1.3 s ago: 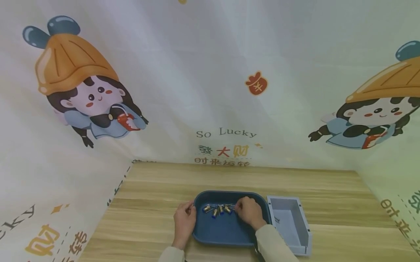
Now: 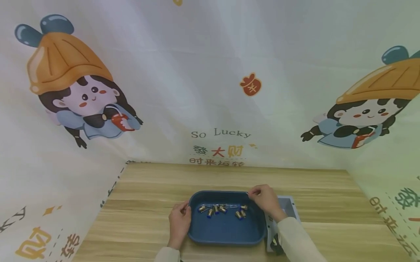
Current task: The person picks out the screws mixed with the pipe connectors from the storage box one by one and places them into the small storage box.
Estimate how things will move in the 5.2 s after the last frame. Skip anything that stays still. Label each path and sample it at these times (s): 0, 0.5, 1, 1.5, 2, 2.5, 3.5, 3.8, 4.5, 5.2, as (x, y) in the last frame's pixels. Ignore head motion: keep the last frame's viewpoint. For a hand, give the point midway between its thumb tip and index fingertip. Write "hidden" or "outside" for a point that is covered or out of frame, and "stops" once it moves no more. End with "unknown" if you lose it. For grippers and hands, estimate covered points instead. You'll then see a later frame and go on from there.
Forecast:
small metal screw: (247, 194) (263, 195) (270, 202) (269, 208) hidden hidden hidden hidden hidden hidden
right hand: (242, 191) (256, 191) (262, 197) (261, 203) (261, 207) (261, 207) (255, 192) (249, 191) (238, 196) (232, 197)

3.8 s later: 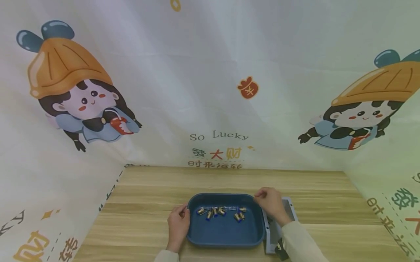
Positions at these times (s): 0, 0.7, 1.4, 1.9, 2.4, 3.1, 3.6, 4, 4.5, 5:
small metal screw: hidden hidden hidden hidden hidden hidden hidden hidden (233, 205) (248, 200)
right hand: (247, 193) (236, 198) (230, 199) (229, 201) (229, 203) (228, 204) (230, 206) (229, 207) (229, 203) (243, 197)

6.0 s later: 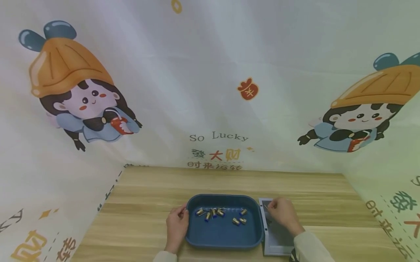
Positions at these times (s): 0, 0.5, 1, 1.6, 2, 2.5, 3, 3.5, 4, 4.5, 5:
small metal screw: (266, 207) (267, 216) hidden hidden hidden hidden hidden hidden hidden hidden hidden
right hand: (261, 203) (262, 212) (261, 215) (262, 209) (262, 201) (254, 196) (243, 198) (235, 200) (228, 202) (223, 205) (221, 205)

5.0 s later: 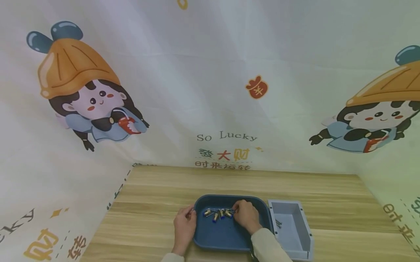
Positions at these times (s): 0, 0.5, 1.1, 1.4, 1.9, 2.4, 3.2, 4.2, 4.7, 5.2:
small metal screw: hidden (230, 210) (230, 210) (231, 209) (236, 206) (244, 202) (261, 201) (278, 210) (276, 217) (276, 219)
right hand: (228, 206) (227, 207) (229, 207) (229, 206) (234, 203) (241, 200) (255, 197) (273, 206) (270, 213) (269, 215)

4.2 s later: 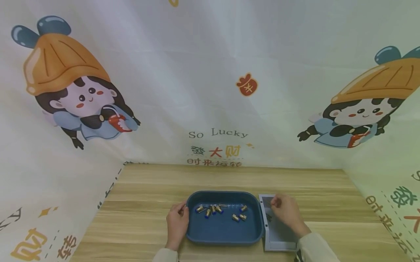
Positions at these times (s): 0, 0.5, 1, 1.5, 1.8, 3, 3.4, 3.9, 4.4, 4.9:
small metal screw: (268, 204) (266, 211) (267, 213) (267, 213) hidden hidden hidden (270, 209) stops
right hand: (264, 201) (261, 208) (260, 209) (260, 210) (261, 207) (248, 194) (238, 194) (227, 196) (221, 200) (218, 202)

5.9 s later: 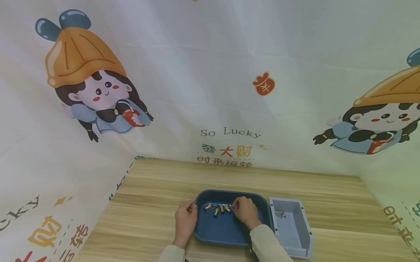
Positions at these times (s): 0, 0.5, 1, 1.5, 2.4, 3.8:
small metal screw: hidden (232, 207) (232, 207) (232, 207) (232, 206) (260, 195)
right hand: (228, 203) (229, 205) (229, 207) (229, 207) (230, 203) (256, 194)

